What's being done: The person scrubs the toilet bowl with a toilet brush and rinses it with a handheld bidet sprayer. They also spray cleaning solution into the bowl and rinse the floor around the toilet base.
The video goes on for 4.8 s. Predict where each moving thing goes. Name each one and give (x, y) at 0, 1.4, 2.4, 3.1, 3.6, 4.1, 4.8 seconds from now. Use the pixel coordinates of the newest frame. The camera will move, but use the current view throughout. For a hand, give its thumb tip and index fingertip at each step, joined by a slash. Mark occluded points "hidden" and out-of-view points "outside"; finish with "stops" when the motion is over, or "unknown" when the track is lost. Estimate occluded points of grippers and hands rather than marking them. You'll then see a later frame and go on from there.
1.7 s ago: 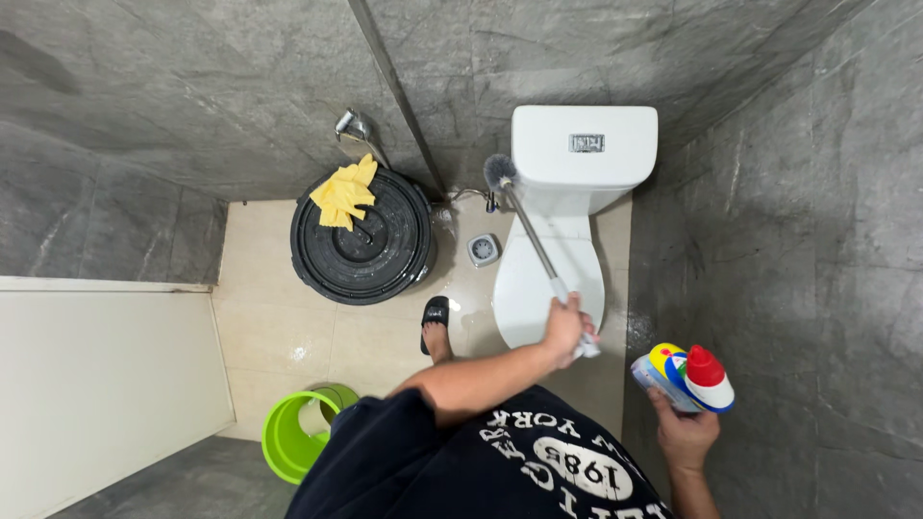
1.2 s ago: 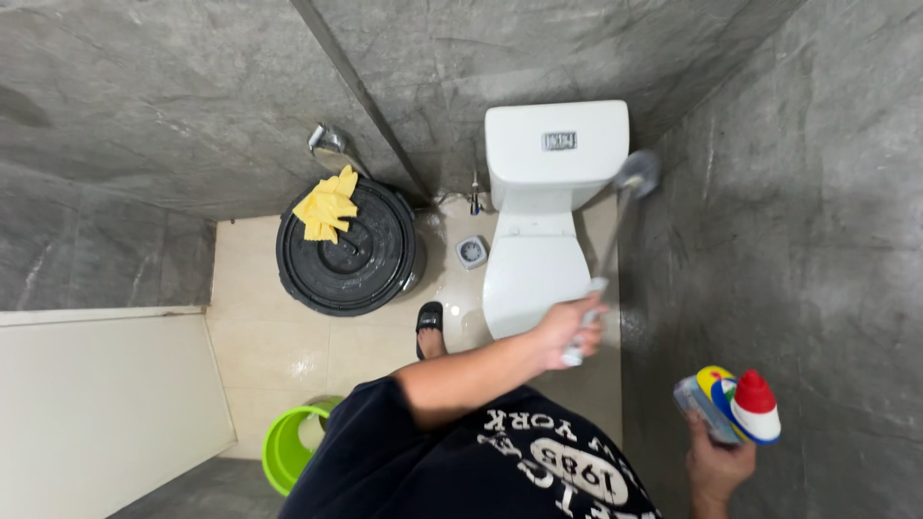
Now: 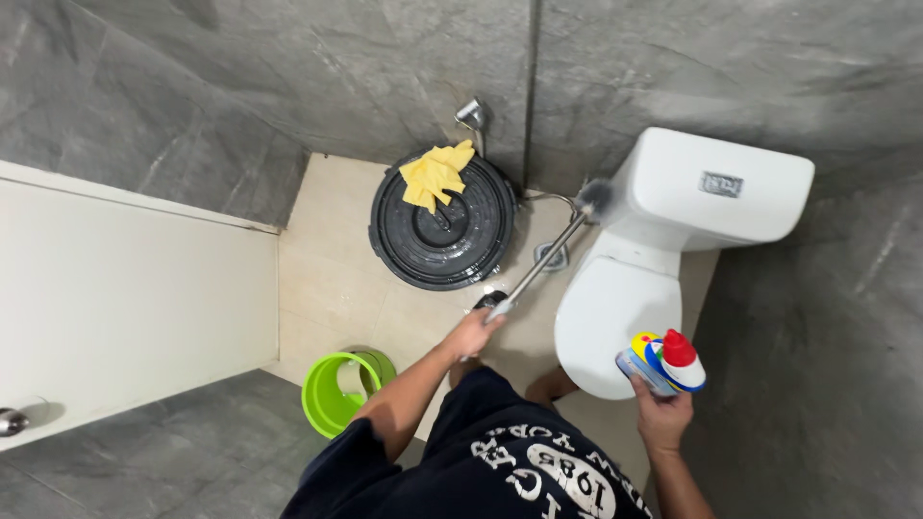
long-handled toilet brush: (542, 262) (461, 246) (462, 215) (462, 215) (462, 215) (462, 215) (459, 253)
pair of toilet cleaner bottles: (659, 365) (472, 238) stops
chrome handheld bidet sprayer: (470, 115) (470, 115) (428, 137) (363, 86) (420, 132) (396, 143) (395, 141)
left hand: (501, 317)/(497, 320) (433, 289)/(424, 273) (426, 151)/(436, 135) (383, 108)/(375, 91) (421, 158)/(420, 128) (399, 167)/(393, 144) (396, 168)/(386, 149)
right hand: (637, 379)/(663, 361) (475, 269)/(495, 251) (519, 318)/(532, 308) (486, 265)/(509, 226) (442, 302)/(445, 299) (494, 336)/(488, 360) (417, 284)/(435, 287)

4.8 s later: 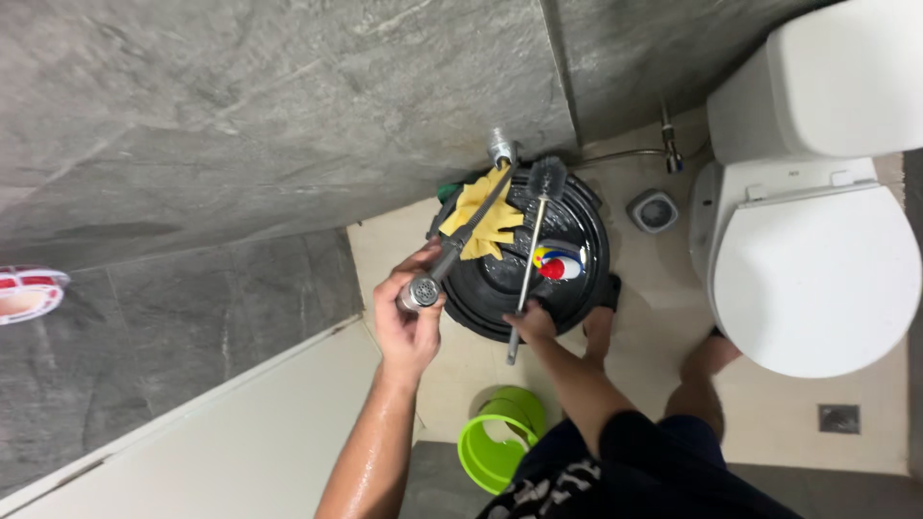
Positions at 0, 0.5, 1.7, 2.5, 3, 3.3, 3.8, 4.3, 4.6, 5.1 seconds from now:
long-handled toilet brush: (531, 259) (555, 326) outside outside outside outside outside outside outside outside
chrome handheld bidet sprayer: (428, 283) (458, 256) (919, 60) (765, 321) (830, 306) (833, 310) (825, 297) (819, 274) (805, 279) (792, 284)
left hand: (441, 295)/(417, 277) (463, 276)/(442, 256) outside (922, 423)/(910, 393) outside outside outside outside outside outside
right hand: (501, 317)/(520, 308) (559, 381)/(565, 375) outside outside outside outside outside outside outside outside

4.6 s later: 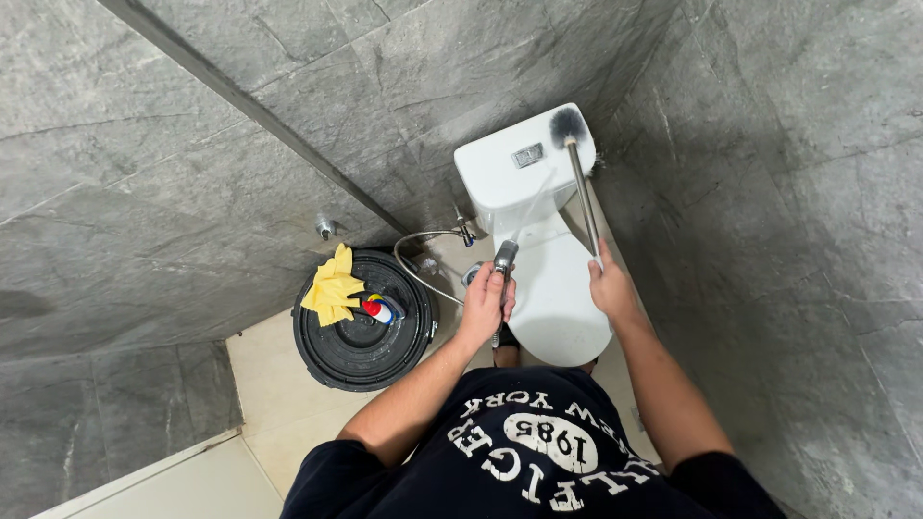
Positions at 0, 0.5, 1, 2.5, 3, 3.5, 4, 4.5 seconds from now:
long-handled toilet brush: (587, 212) (577, 204) (589, 237) (628, 192) (622, 198) (614, 235) (599, 250) (593, 214)
chrome handheld bidet sprayer: (502, 268) (498, 271) (524, 275) (547, 274) (543, 273) (542, 275) (548, 277) (549, 268)
left hand: (500, 273)/(514, 272) (497, 279)/(511, 278) (519, 287)/(532, 281) (547, 281)/(560, 277) (543, 281)/(555, 277) (537, 281)/(553, 275) (543, 278)/(559, 275) (543, 275)/(560, 271)
right hand: (594, 272)/(605, 245) (587, 262)/(596, 235) (605, 283)/(612, 255) (636, 240)/(644, 212) (631, 248)/(639, 220) (627, 287)/(635, 259) (612, 294)/(622, 261) (606, 263)/(617, 233)

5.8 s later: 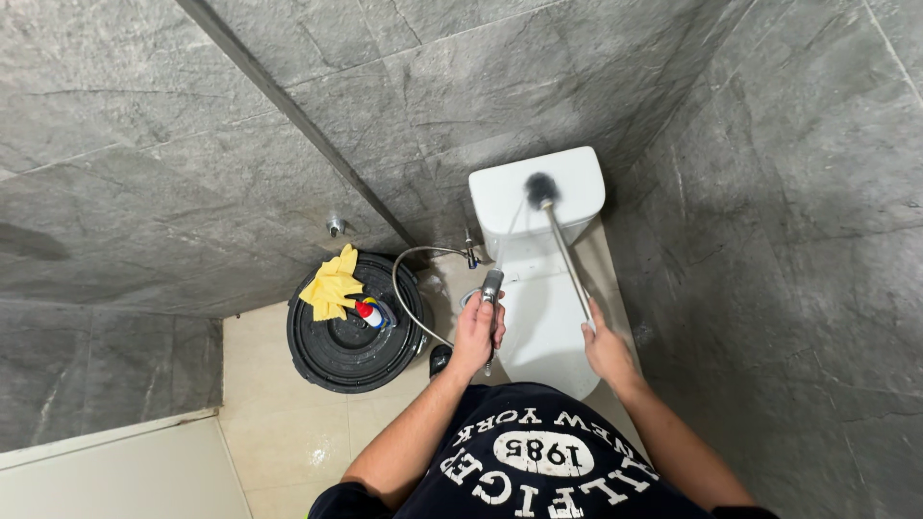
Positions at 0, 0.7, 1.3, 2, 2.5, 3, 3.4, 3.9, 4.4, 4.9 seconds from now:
long-handled toilet brush: (573, 277) (535, 257) (564, 273) (565, 247) (500, 273) (515, 303) (486, 306) (510, 291) (526, 280) (535, 267)
chrome handheld bidet sprayer: (489, 296) (481, 303) (493, 307) (453, 297) (415, 301) (422, 306) (441, 316) (441, 322) (442, 318) (457, 321)
left hand: (491, 304)/(506, 300) (480, 316)/(493, 306) (492, 321)/(505, 311) (449, 310)/(461, 306) (410, 308)/(427, 305) (414, 317)/(433, 314) (436, 330)/(446, 324) (434, 336)/(446, 331) (436, 332)/(450, 331) (450, 335)/(459, 333)
right hand: (580, 322)/(592, 294) (549, 308)/(557, 278) (580, 325)/(591, 296) (558, 304)/(577, 279) (509, 326)/(524, 297) (505, 349)/(525, 330) (473, 333)/(480, 325) (494, 304)/(498, 298) (493, 307)/(507, 299) (501, 300)/(514, 294)

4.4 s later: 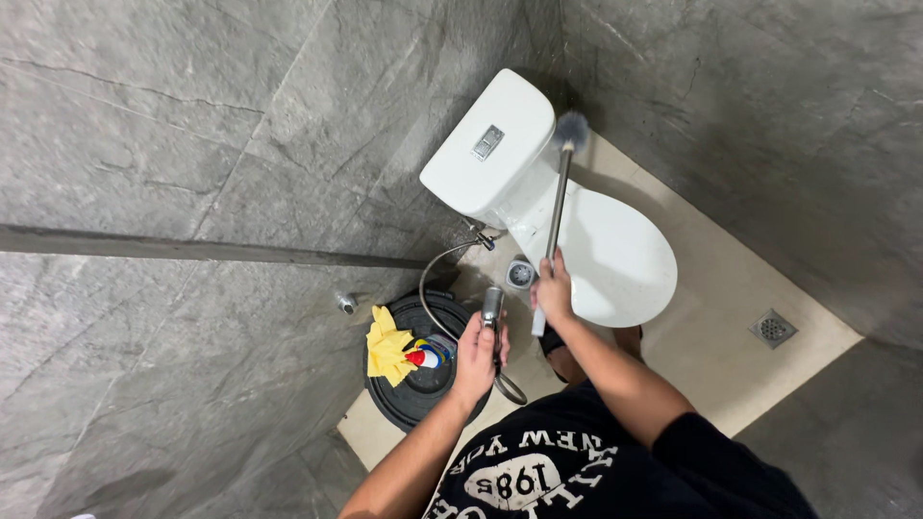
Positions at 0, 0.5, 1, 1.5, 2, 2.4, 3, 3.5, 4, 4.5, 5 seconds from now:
long-handled toilet brush: (555, 222) (559, 203) (568, 191) (562, 184) (574, 194) (556, 232) (583, 143) (598, 159) (570, 135) (572, 154) (580, 136)
chrome handheld bidet sprayer: (490, 314) (506, 308) (510, 289) (521, 264) (548, 255) (554, 255) (551, 235) (536, 218) (529, 226) stops
left hand: (490, 332)/(506, 320) (506, 326)/(518, 316) (512, 303)/(523, 294) (522, 279)/(533, 273) (551, 266)/(559, 267) (557, 260)/(564, 261) (561, 240)/(561, 234) (539, 228)/(549, 221) (534, 238)/(544, 229) stops
right hand: (541, 268)/(550, 251) (546, 255)/(555, 241) (561, 234)/(564, 223) (554, 213)/(551, 210) (572, 211)/(567, 215) (556, 249)/(549, 255) (603, 176)/(602, 163) (629, 209)/(630, 189) (614, 176)/(610, 150) (605, 197)/(605, 168) (603, 179)/(606, 153)

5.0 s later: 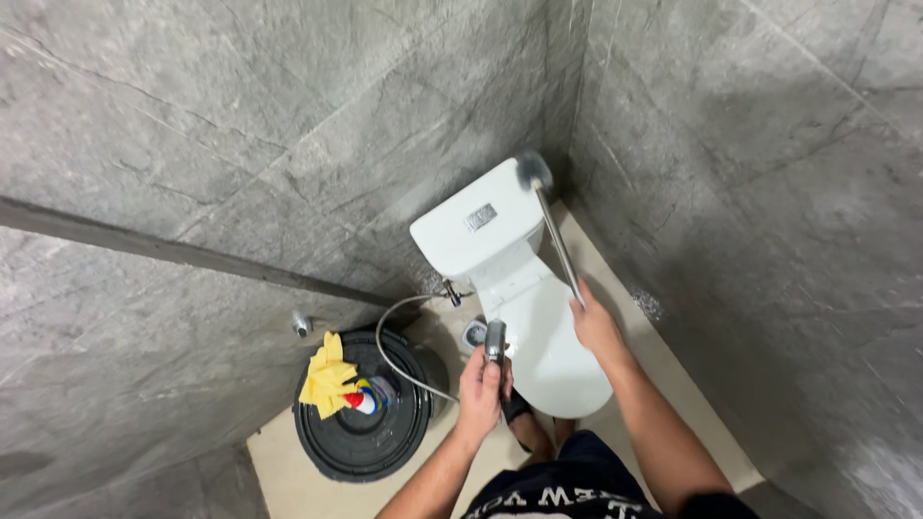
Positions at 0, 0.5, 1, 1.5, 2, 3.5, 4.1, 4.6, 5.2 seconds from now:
long-handled toilet brush: (562, 255) (567, 254) (582, 242) (590, 268) (592, 269) (580, 263) (578, 270) (575, 271) (589, 282)
chrome handheld bidet sprayer: (495, 349) (497, 331) (553, 312) (607, 290) (626, 270) (609, 265) (600, 278) (618, 276) (623, 284)
left hand: (494, 364)/(507, 348) (499, 346)/(512, 336) (558, 322)/(562, 316) (624, 296)/(599, 290) (650, 273)/(622, 272) (633, 272)/(611, 271) (622, 285)/(599, 280) (640, 284)/(608, 278) (644, 293)/(616, 290)
right hand: (573, 301)/(581, 276) (580, 292)/(583, 275) (606, 271)/(599, 290) (606, 285)/(606, 310) (614, 295)/(611, 319) (600, 291)/(602, 314) (592, 289)/(600, 314) (591, 305)/(584, 322) (601, 324)/(592, 327)

